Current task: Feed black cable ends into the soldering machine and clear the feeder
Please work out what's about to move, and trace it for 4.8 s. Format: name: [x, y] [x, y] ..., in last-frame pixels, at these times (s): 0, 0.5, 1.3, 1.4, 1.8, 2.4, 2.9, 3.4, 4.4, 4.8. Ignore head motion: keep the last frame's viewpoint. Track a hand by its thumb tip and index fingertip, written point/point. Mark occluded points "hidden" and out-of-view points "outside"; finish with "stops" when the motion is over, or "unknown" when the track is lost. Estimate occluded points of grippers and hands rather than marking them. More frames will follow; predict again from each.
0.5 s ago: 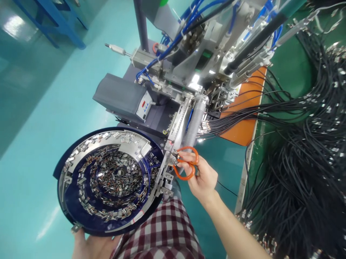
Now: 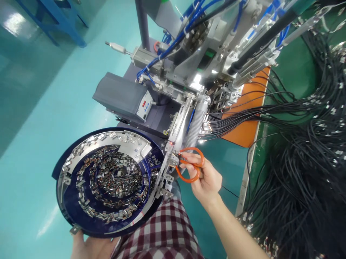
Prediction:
left hand: [85, 217]/[109, 207] [84, 218]/[108, 208] [84, 219]/[110, 207] [83, 218]/[110, 207] [82, 219]/[111, 209] [81, 220]/[110, 207] [90, 217]/[107, 205] [84, 218]/[110, 206] [92, 216]/[111, 205] [91, 216]/[109, 205]

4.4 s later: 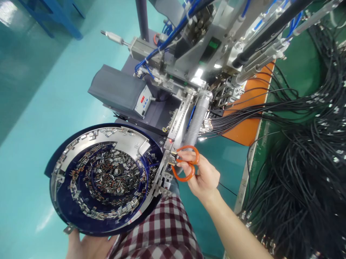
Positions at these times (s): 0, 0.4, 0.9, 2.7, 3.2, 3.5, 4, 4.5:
orange-handled scissors: [183, 163] [184, 167] [183, 173] [187, 164] [184, 161] [186, 160] [185, 160] [184, 163]
right hand: [183, 164]/[181, 159] [184, 168]/[182, 162] [183, 175]/[180, 170] [187, 165]/[186, 160] [183, 163]/[182, 158] [186, 162]/[185, 157] [184, 161]/[182, 156] [183, 164]/[181, 159]

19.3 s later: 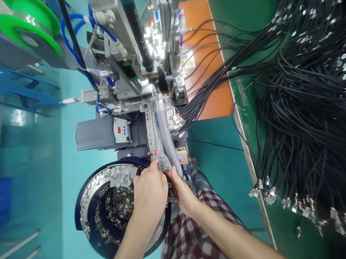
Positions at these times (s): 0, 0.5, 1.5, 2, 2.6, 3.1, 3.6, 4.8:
left hand: [157, 172]/[157, 161] [152, 170]/[158, 160] [153, 174]/[158, 162] [167, 207]/[173, 201] [173, 235]/[169, 215] [173, 233]/[167, 218] [172, 235]/[166, 217] [171, 231]/[169, 216]
right hand: [173, 165]/[159, 164] [176, 160]/[161, 160] [176, 161]/[159, 163] [175, 161]/[162, 165] [174, 163]/[155, 172] [167, 181]/[166, 172] [163, 172]/[158, 166] [220, 188]/[221, 183]

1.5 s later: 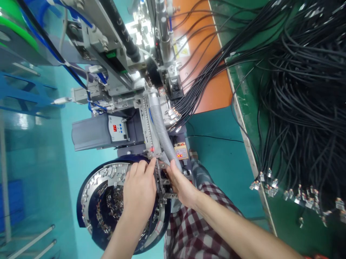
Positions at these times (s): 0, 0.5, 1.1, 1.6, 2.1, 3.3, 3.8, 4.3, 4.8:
orange-handled scissors: hidden hidden hidden hidden hidden hidden outside outside [162, 170]
left hand: [149, 172]/[155, 159] [165, 204]/[171, 197] [174, 228]/[170, 209] [173, 227]/[168, 212] [173, 229]/[167, 212] [172, 225]/[170, 211] [171, 220]/[170, 203] [172, 226]/[169, 209] [173, 227]/[169, 213]
right hand: [172, 157]/[156, 160] [172, 158]/[159, 162] [170, 159]/[153, 169] [164, 178]/[163, 169] [160, 169]/[155, 164] [218, 183]/[219, 178] outside [255, 234]/[245, 220] [172, 170]/[160, 177]

